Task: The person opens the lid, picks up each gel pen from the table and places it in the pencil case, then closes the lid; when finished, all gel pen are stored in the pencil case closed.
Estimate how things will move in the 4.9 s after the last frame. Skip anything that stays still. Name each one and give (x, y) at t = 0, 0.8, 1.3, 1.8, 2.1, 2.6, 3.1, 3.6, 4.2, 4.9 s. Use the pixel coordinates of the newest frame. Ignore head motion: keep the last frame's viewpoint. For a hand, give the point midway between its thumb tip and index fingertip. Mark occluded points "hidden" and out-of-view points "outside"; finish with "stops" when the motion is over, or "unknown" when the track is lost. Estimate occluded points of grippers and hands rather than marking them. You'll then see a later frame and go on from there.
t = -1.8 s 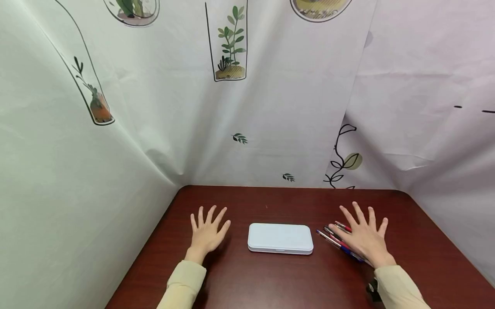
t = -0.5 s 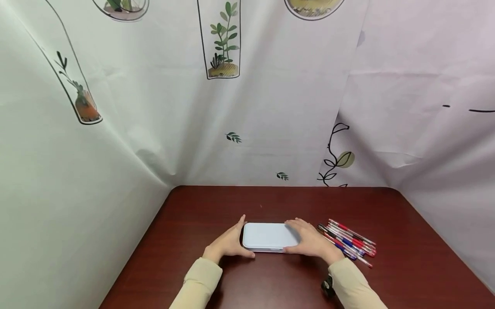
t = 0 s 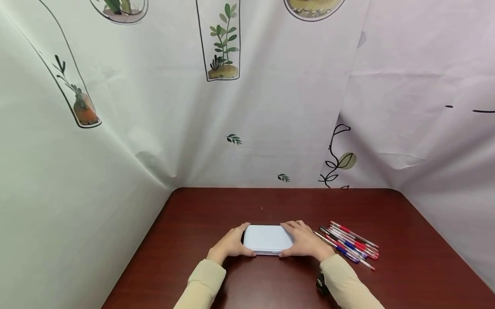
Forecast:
pale blue pencil case: (275, 239) (275, 240) (276, 239) (276, 238) (276, 238) (276, 230) stops
right hand: (278, 242) (275, 243) (278, 241) (278, 239) (278, 235) (298, 208) (300, 212) (308, 209) (346, 223) (356, 239)

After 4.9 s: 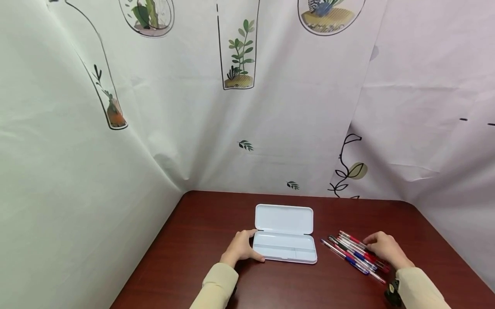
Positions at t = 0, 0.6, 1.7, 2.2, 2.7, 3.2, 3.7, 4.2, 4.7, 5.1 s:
red gel pen: (363, 244) (362, 244) (359, 239) (346, 236) (327, 234) (307, 233) (293, 238) (288, 245) stops
right hand: (366, 249) (366, 249) (361, 245) (347, 242) (328, 239) (308, 238) (293, 243) (287, 247) (289, 244) (293, 242)

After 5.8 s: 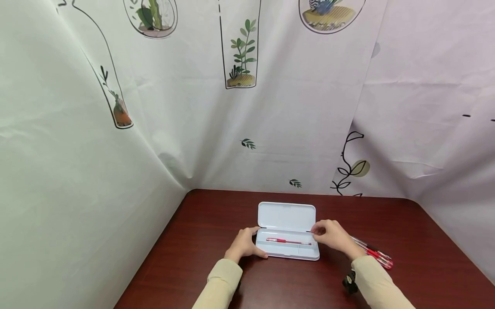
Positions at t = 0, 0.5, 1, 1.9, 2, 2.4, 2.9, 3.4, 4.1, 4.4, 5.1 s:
black gel pen: (366, 244) (366, 244) (366, 244) (366, 244) (366, 244) (365, 244) (366, 243) (360, 239) (342, 235) (335, 234) (312, 232)
right hand: (312, 238) (329, 242) (345, 244) (365, 246) (366, 247) (365, 247) (364, 247) (357, 243) (340, 238) (334, 238) (312, 236)

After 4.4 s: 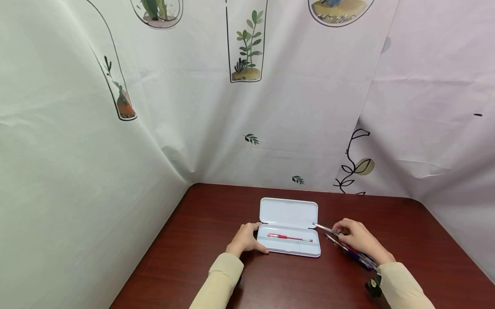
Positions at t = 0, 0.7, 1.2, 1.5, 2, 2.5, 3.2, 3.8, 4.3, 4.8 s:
black gel pen: (337, 233) (314, 229) (301, 231) (297, 233) (292, 233) stops
right hand: (336, 236) (314, 234) (300, 235) (295, 237) (289, 236) (294, 232) (308, 230) (326, 230) (341, 236) (353, 241)

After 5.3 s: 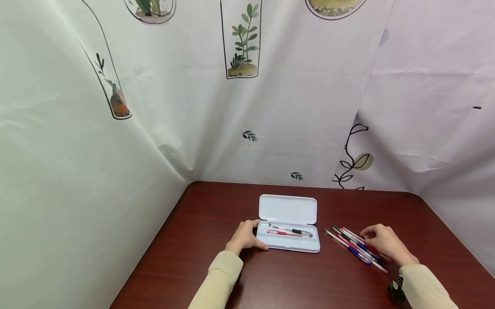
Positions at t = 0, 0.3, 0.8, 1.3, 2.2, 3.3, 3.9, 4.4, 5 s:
red gel pen: (367, 242) (367, 242) (367, 241) (366, 237) (350, 235) (328, 231) (316, 231) (306, 232) (296, 232)
right hand: (364, 241) (365, 243) (364, 243) (362, 241) (345, 236) (324, 233) (310, 234) (300, 234) (292, 235)

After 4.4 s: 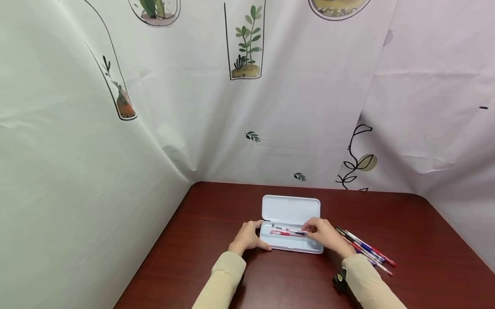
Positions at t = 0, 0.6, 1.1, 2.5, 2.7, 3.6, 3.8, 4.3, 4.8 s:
red gel pen: (309, 233) (299, 233) stops
right hand: (303, 235) (295, 236) (292, 231) (317, 231) (321, 231) (350, 237) (355, 239) (366, 245) (366, 247)

